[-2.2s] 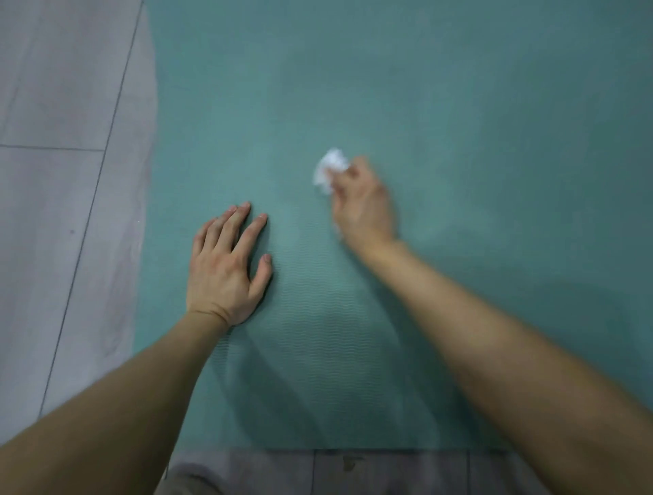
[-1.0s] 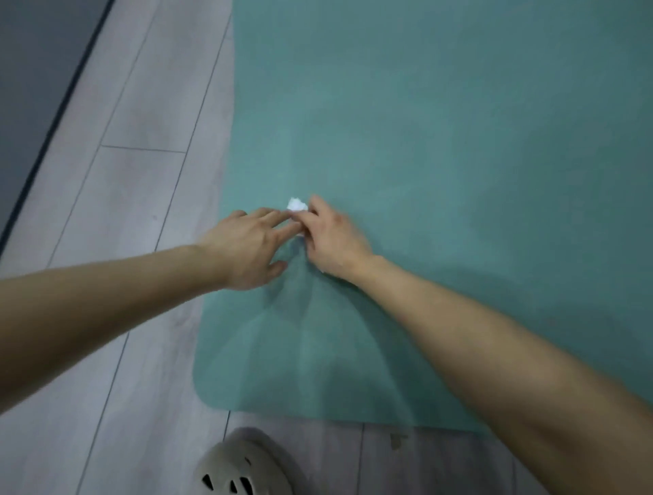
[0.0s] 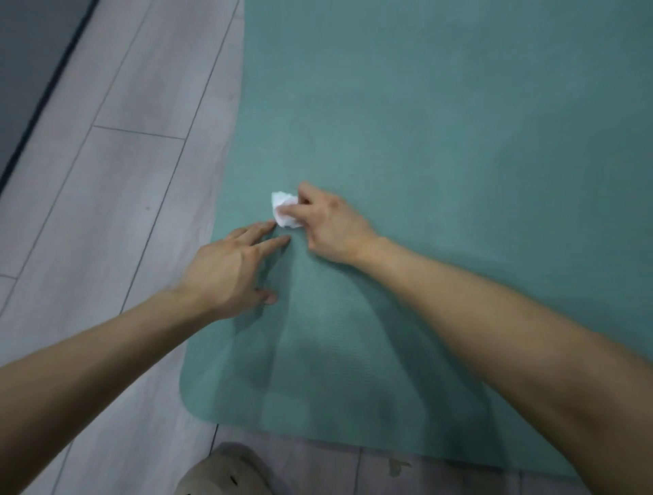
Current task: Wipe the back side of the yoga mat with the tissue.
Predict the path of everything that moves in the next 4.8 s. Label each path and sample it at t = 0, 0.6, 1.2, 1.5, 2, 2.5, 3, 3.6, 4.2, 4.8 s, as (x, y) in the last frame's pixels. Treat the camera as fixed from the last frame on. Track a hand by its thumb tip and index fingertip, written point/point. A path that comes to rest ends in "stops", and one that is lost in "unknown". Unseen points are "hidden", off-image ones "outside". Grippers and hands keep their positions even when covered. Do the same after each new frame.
white tissue: (287, 209) (252, 215) (263, 134) (209, 217) (217, 177) (257, 153) (292, 122) (366, 113) (408, 149) outside
left hand: (287, 294)/(293, 222) (252, 280)/(253, 233) (253, 279)/(251, 239) (250, 286)/(248, 247) (250, 284)/(248, 242) (249, 286)/(245, 248) (232, 295)/(232, 272) (292, 210)/(303, 128) (323, 205)/(346, 119) outside
right hand: (303, 224)/(285, 214) (265, 220)/(251, 217) (263, 136)/(273, 133) (227, 220)/(211, 224) (228, 182)/(221, 176) (267, 156)/(258, 154) (304, 130)/(294, 123) (376, 128)/(368, 121) (412, 153)/(403, 151) outside

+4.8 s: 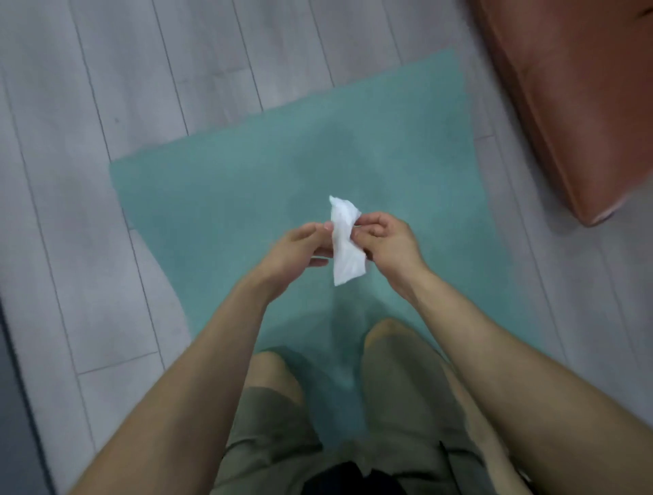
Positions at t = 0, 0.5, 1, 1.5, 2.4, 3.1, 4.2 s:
white tissue: (346, 241) (356, 139) (359, 158) (320, 175) (469, 230) (443, 216) (457, 134)
left hand: (333, 227)/(337, 244) (332, 123)/(327, 124) (326, 155)/(322, 158) (263, 174)/(277, 162) (414, 258)/(375, 233) (437, 257)/(387, 195) (441, 256)/(390, 193)
right hand: (352, 234)/(355, 227) (384, 135)/(379, 145) (396, 143)/(395, 160) (347, 158)/(326, 140) (474, 233)/(468, 224) (450, 220)/(438, 214) (466, 148)/(454, 140)

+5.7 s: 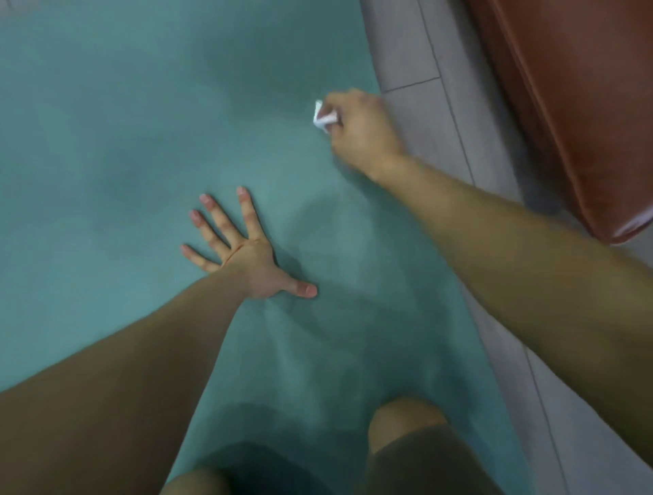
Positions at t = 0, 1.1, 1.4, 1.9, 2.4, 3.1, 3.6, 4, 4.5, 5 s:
white tissue: (325, 117) (254, 222) (334, 153) (247, 221) (194, 275) (243, 147) (226, 139) (197, 137) (151, 152) (130, 267)
left hand: (326, 297)/(243, 188) (227, 342)/(162, 223) (218, 351)/(158, 222) (221, 357)/(159, 226) (219, 354)/(153, 224) (168, 377)/(69, 278) (149, 401)/(66, 284) (149, 400)/(63, 284) stops
right hand: (337, 128)/(324, 126) (260, 225)/(257, 232) (332, 152)/(329, 157) (245, 221)/(246, 235) (199, 274)/(197, 277) (246, 149)/(242, 156) (227, 145)/(230, 143) (198, 140)/(207, 147) (156, 147)/(169, 163) (154, 270)/(143, 266)

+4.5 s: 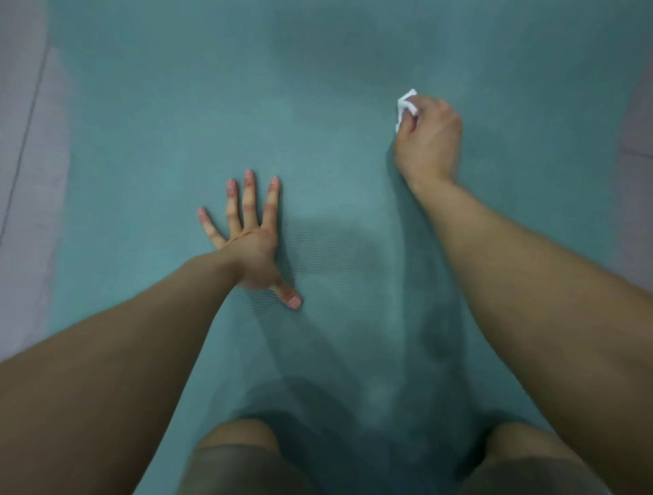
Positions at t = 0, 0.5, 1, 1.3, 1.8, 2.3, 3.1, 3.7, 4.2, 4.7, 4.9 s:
white tissue: (406, 108) (345, 195) (352, 208) (352, 212) (313, 187) (308, 162) (293, 149) (282, 149) (256, 164) (258, 164) (261, 159)
left hand: (309, 317)/(276, 181) (308, 319)/(276, 181) (308, 315)/(275, 178) (299, 317)/(271, 198) (236, 317)/(174, 201) (236, 314)/(177, 198) (235, 310)/(171, 193) (236, 313)/(171, 198) (235, 307)/(168, 195) (147, 263)/(116, 223) (143, 262)/(113, 221)
right hand: (419, 106)/(409, 125) (361, 208)/(356, 200) (375, 206)/(394, 184) (326, 253)/(348, 203) (297, 227)/(297, 183) (286, 201)/(297, 147) (272, 177)/(287, 124) (258, 176)/(281, 125) (249, 177)/(253, 142) (263, 170)/(257, 134) (264, 170)/(257, 137)

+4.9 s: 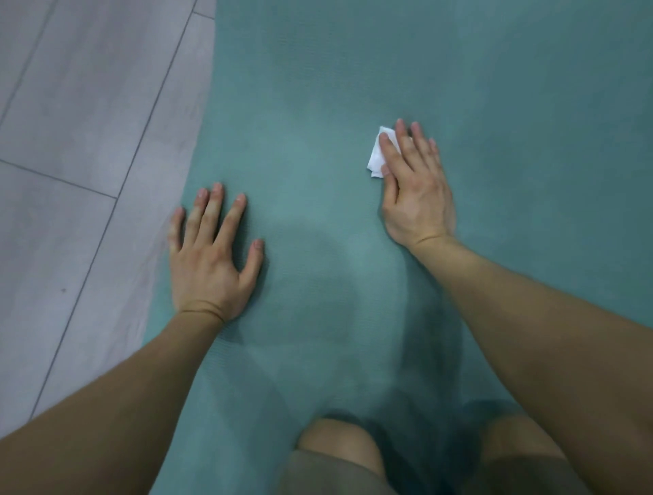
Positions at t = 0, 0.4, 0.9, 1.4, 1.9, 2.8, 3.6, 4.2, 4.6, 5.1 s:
white tissue: (389, 153) (320, 209) (371, 192) (380, 139) (365, 119) (270, 136) (205, 143) (381, 103) (378, 154) (296, 58)
left hand: (254, 238)/(234, 193) (250, 238)/(234, 193) (242, 235)/(233, 193) (243, 235)/(211, 192) (242, 236)/(220, 193) (241, 234)/(217, 192) (234, 232)/(215, 191) (230, 234)/(225, 193) (336, 214)/(263, 122) (289, 227)/(259, 111)
right hand: (391, 164)/(388, 131) (307, 240)/(315, 183) (357, 216)/(372, 168) (368, 160)/(384, 113) (354, 141)/(365, 94) (259, 157)/(256, 113) (204, 169)/(179, 137) (356, 133)/(356, 90) (369, 195)/(354, 149) (290, 95)/(273, 53)

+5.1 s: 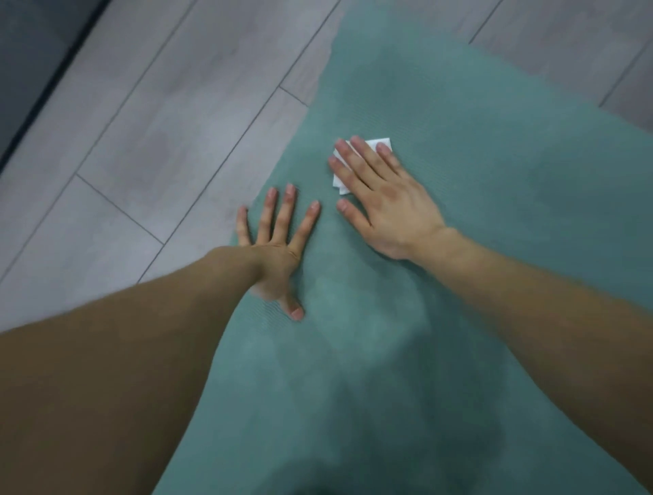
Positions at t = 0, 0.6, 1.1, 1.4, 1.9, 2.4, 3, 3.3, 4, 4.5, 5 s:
white tissue: (360, 164) (335, 160) (310, 128) (385, 182) (433, 207) (456, 218) (407, 166) (592, 300) (569, 260) outside outside
left hand: (303, 322)/(311, 200) (302, 320)/(308, 199) (305, 319)/(307, 198) (302, 321)/(309, 198) (304, 324)/(309, 199) (319, 319)/(359, 217) (340, 294)/(408, 238) (375, 346)/(410, 232) (442, 368)/(431, 224) (563, 374)/(594, 245) (581, 372)/(635, 254)
right hand: (342, 199)/(339, 152) (326, 192)/(312, 151) (295, 153)/(289, 117) (369, 207)/(360, 165) (407, 231)/(410, 187) (425, 238)/(435, 194) (381, 187)/(383, 150) (560, 318)/(568, 269) (542, 280)/(549, 236) (628, 299)/(648, 258) outside

